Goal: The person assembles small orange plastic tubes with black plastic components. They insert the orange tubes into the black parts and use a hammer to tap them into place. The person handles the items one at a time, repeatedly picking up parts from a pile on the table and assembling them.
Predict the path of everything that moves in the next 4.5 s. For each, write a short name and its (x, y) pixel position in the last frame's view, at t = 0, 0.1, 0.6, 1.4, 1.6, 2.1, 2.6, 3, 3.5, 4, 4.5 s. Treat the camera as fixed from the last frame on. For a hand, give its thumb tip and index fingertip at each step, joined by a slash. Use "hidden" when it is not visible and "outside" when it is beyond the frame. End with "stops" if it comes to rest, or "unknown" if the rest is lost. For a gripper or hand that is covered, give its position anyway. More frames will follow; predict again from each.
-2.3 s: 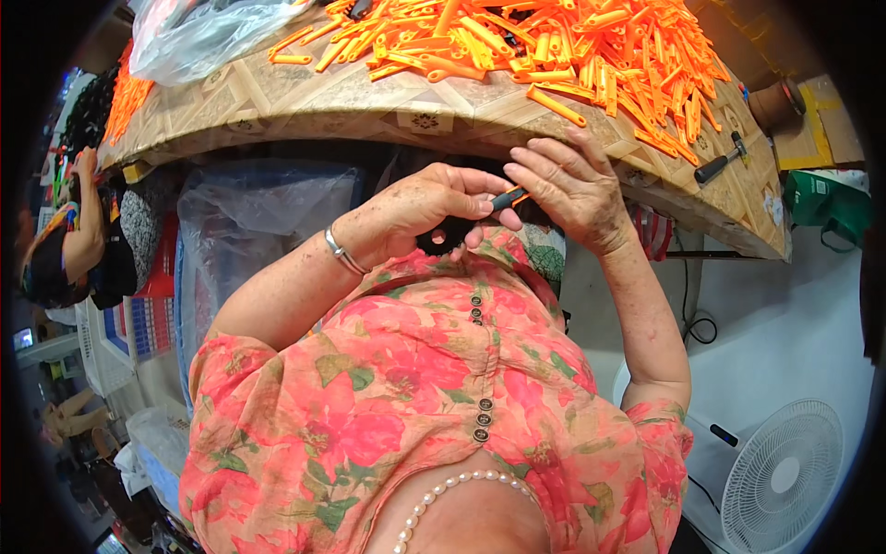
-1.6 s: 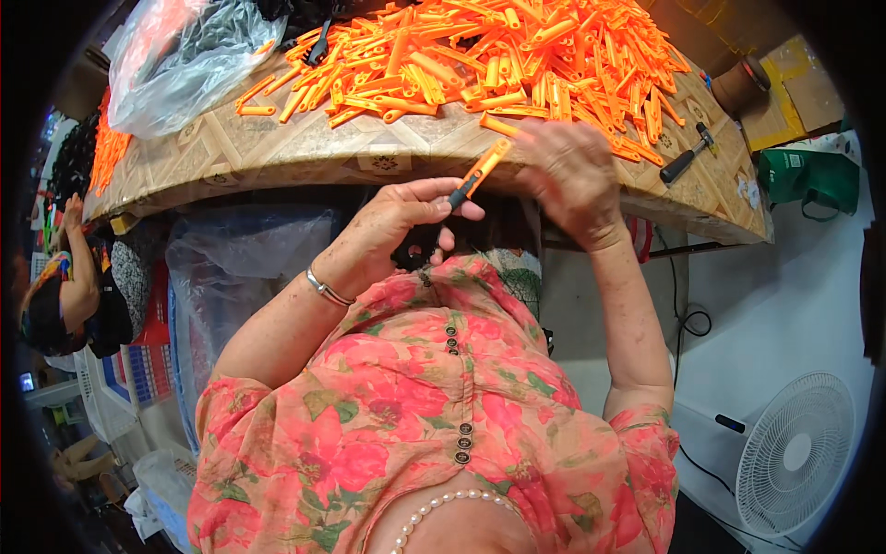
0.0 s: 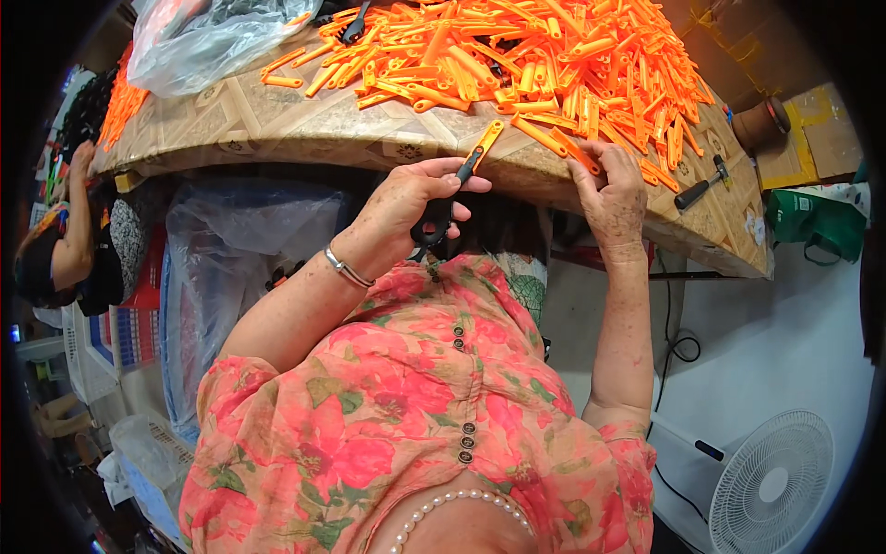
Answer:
black plastic pasta server head: (438, 216) (436, 216) (434, 218) (449, 258) (476, 245) hidden hidden hidden (444, 229) (432, 213) (446, 205)
orange plastic handle half: (486, 143) (484, 142) (495, 153) (525, 212) (530, 215) (529, 224) (511, 221) (502, 203) hidden hidden hidden
orange plastic handle half: (574, 150) (569, 144) (577, 146) (525, 223) (531, 229) (527, 233) (515, 228) (503, 206) (478, 166) (474, 156) (482, 138)
small black-handled hammer: (700, 187) (700, 187) (700, 187) (700, 187) (700, 187) (700, 187) (700, 187) (700, 187) (700, 187) (700, 187) (721, 167)
left hand: (457, 180)/(470, 167) (456, 178)/(470, 165) (459, 184)/(474, 173) (485, 235)/(509, 221) (486, 240)/(511, 224) (483, 243)/(496, 222) (486, 234)/(490, 214) (484, 210)/(486, 198) (458, 169)/(458, 177) (462, 167)/(477, 163) (466, 166)/(476, 163)
right hand: (577, 161)/(583, 153) (582, 159)/(588, 151) (592, 157)/(582, 139) (530, 229)/(522, 207) (531, 239)/(527, 215) (522, 242)/(521, 220) (515, 236)/(525, 221) (505, 211)/(517, 203) (498, 177)/(486, 150) (495, 167)/(486, 140) (675, 159)/(702, 151)

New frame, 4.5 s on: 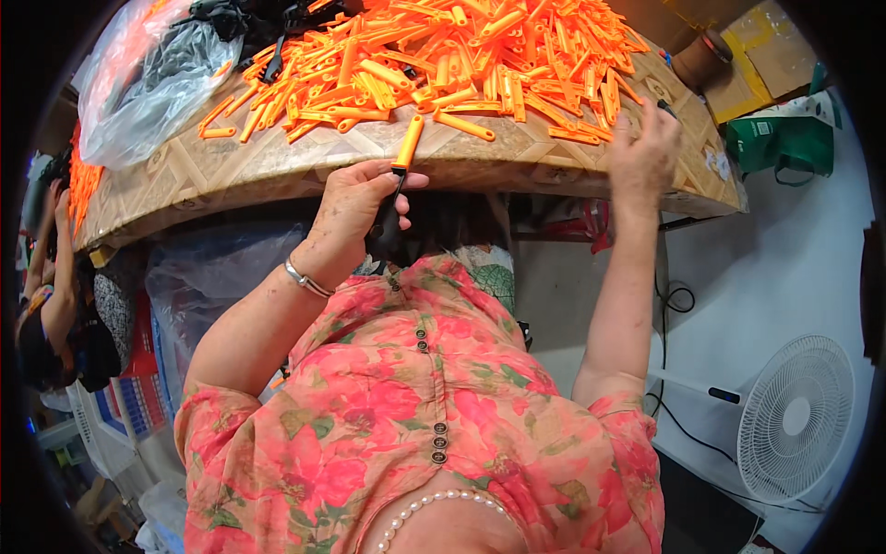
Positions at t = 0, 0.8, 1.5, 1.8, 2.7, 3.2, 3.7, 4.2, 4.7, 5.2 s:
black plastic pasta server head: (389, 215) (404, 217) (404, 217) (404, 220) (392, 223) (372, 220) (380, 222) (377, 217) (322, 257) hidden
orange plastic handle half: (410, 141) (412, 135) (415, 127) (415, 130) (404, 138) (384, 138) (381, 143) (382, 141) (340, 178) hidden
small black-handled hammer: (664, 111) (494, 160) (440, 183) (443, 180) (482, 162) (444, 181) (436, 171) (421, 164) (525, 129) (671, 137)
left hand: (399, 172)/(410, 167) (407, 164)/(417, 165) (408, 162)/(418, 170) (409, 163)/(419, 166) (394, 173)/(407, 174) (370, 172)/(397, 166) (375, 177)/(402, 167) (378, 175)/(396, 167) (326, 217)/(344, 208) (228, 281)/(219, 259)
right hand: (613, 114)/(640, 100) (530, 215)/(526, 161) (484, 232)/(465, 183) (485, 224)/(469, 175) (498, 215)/(494, 167) (472, 232)/(462, 184) (463, 222)/(452, 173) (456, 199)/(442, 154) (530, 169)/(538, 129) (659, 149)/(673, 135)

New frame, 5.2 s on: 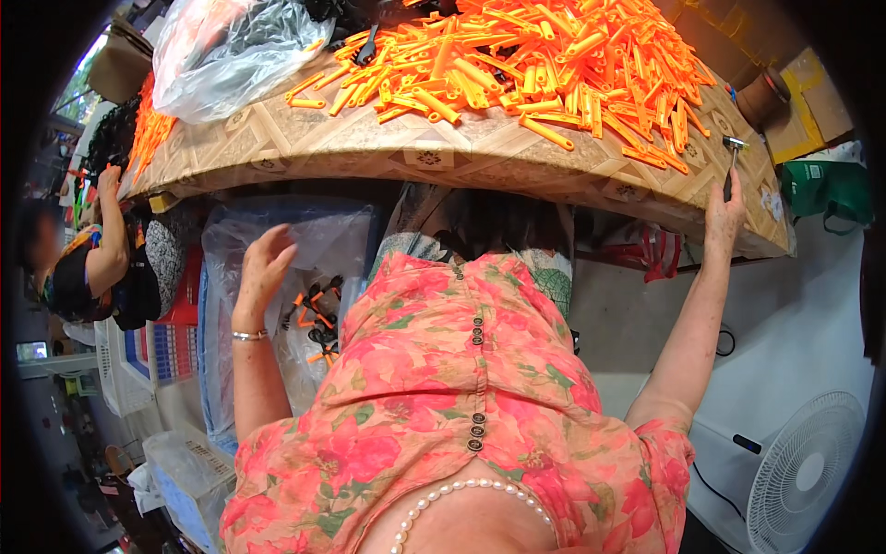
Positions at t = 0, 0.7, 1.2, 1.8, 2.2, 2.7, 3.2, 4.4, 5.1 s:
black plastic pasta server head: hidden hidden hidden hidden (495, 57) (538, 132) (540, 109) (521, 124) (502, 154)
orange plastic handle half: (547, 133) (544, 132) (549, 134) (553, 119) (559, 120) (572, 139) (553, 128) (567, 148) (578, 141)
left hand: (293, 247)/(286, 225) (505, 86)/(495, 65) (508, 79)/(510, 68) (421, 9)/(425, 7) (448, 30)/(465, 28) (511, 90)/(524, 90) (536, 130)/(552, 112) (501, 121)/(525, 114) (490, 117)/(509, 149)
right hand: (717, 180)/(731, 169) (554, 144)/(563, 137) (556, 144)/(567, 138) (571, 133)/(580, 135) (582, 134)/(577, 114) (544, 165)/(565, 162) (536, 164)/(551, 160) (565, 151)/(566, 136) (569, 135)/(571, 125)

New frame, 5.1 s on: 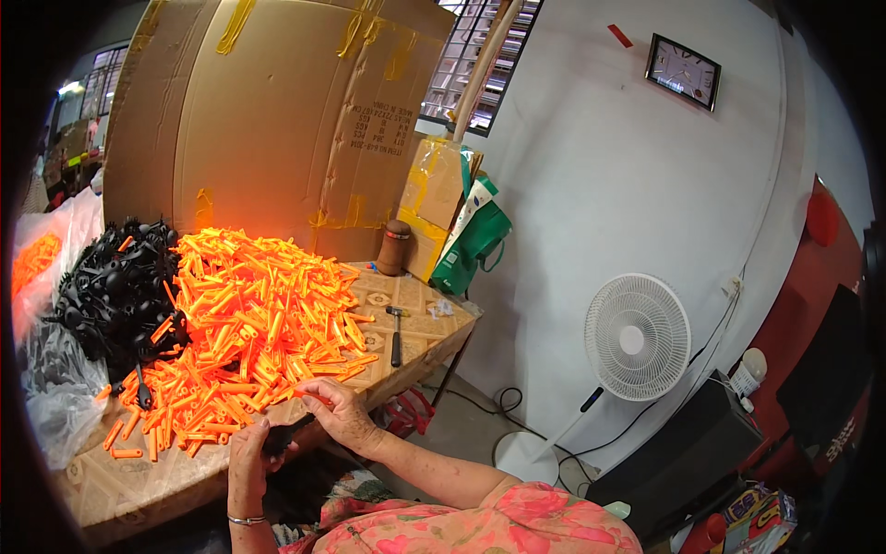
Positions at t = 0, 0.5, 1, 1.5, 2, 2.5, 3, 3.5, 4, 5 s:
black plastic pasta server head: (281, 435) (275, 429) (266, 417) (244, 437) (286, 433) (267, 441) (270, 445) (269, 453) (262, 448) (270, 449)
orange plastic handle half: (313, 397) (309, 404) (300, 405) (268, 426) (321, 417) (315, 425) (324, 432) (320, 444) (318, 443) (313, 447)
left hand: (260, 416)/(282, 430) (264, 425)/(277, 418) (251, 418)/(257, 410) (231, 439)/(243, 438) (275, 439)/(281, 431) (270, 446)/(264, 437) (281, 446)/(278, 437) (285, 446)/(288, 438) (282, 445)/(285, 437) (313, 454)/(303, 444)
right hand: (306, 397)/(302, 390) (299, 405)/(294, 396) (295, 406)/(290, 394) (275, 427)/(264, 420) (319, 419)/(308, 407) (316, 429)/(307, 419) (318, 436)/(318, 430) (317, 447)/(313, 435) (315, 447)/(302, 432) (318, 450)/(317, 446)

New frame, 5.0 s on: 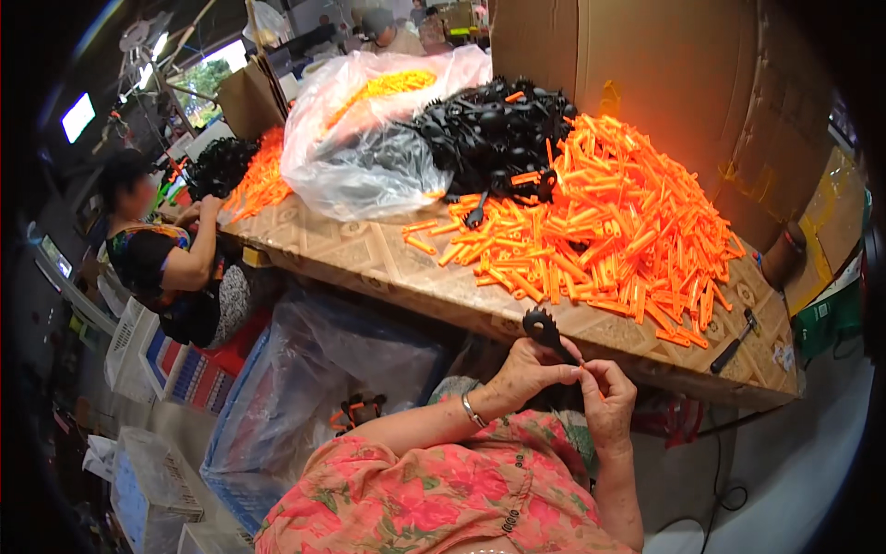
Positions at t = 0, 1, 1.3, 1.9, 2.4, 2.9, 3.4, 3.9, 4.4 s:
small black-handled hammer: (732, 346) (732, 346) (732, 346) (732, 346) (732, 346) (732, 346) (743, 343) (752, 339) (669, 339)
black plastic pasta server head: (548, 335) hidden hidden (544, 371) (539, 370) (540, 372) (538, 368) (544, 363) hidden
orange plastic handle half: (583, 367) (593, 397) (592, 391) (575, 327) (570, 319) (569, 318) (563, 318) (570, 317) (571, 315)
left hand: (575, 372)/(578, 358) (570, 414)/(574, 404) (580, 390)/(570, 409) (560, 340)/(566, 359) (557, 333)/(567, 347) (558, 332)/(570, 346) (555, 333)/(566, 347) (559, 330)/(568, 349) (556, 330)/(556, 345)
right hand: (584, 373)/(586, 370) (589, 397)/(593, 394) (587, 394)/(589, 392) (700, 483)/(675, 455) (704, 520)/(684, 487) (733, 546)/(715, 515) (723, 347)/(722, 338) (743, 357)/(753, 342) (671, 372)/(681, 343)

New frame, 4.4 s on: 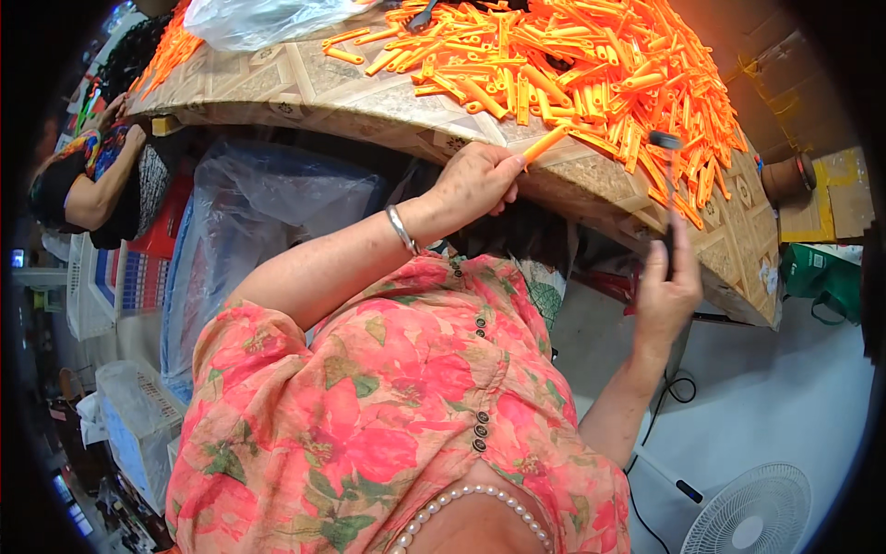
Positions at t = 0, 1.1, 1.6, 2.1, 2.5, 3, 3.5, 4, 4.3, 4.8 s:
small black-handled hammer: (669, 205) (729, 245) stops
black plastic pasta server head: hidden (547, 154) (488, 146) (491, 151) (464, 139) (472, 143) (482, 149) (487, 168) (437, 130) (434, 141)
orange plastic handle half: (545, 143) (594, 208) (558, 210) (537, 204) (535, 192) (541, 193) (540, 195) (541, 204) (527, 157) (518, 166)
orange plastic handle half: hidden hidden hidden hidden hidden (649, 161) (544, 206) (525, 249) (495, 212) (522, 231)
left hand: (524, 158)/(522, 177) (546, 219)/(560, 195) (529, 184)/(540, 179) (525, 206)/(533, 190) (507, 170)/(515, 161) (516, 173)/(524, 164) (524, 191)/(531, 174) (528, 201)/(535, 186) (494, 155)/(501, 142) (488, 164)/(495, 145)
right hand: (664, 246)/(682, 215) (589, 212)/(599, 204) (555, 207)/(559, 192) (534, 214)/(537, 219) (649, 176)/(645, 154) (638, 162)/(642, 150) (549, 217)/(555, 192) (551, 216)/(554, 199) (529, 238)/(528, 222) (482, 234)/(489, 215)

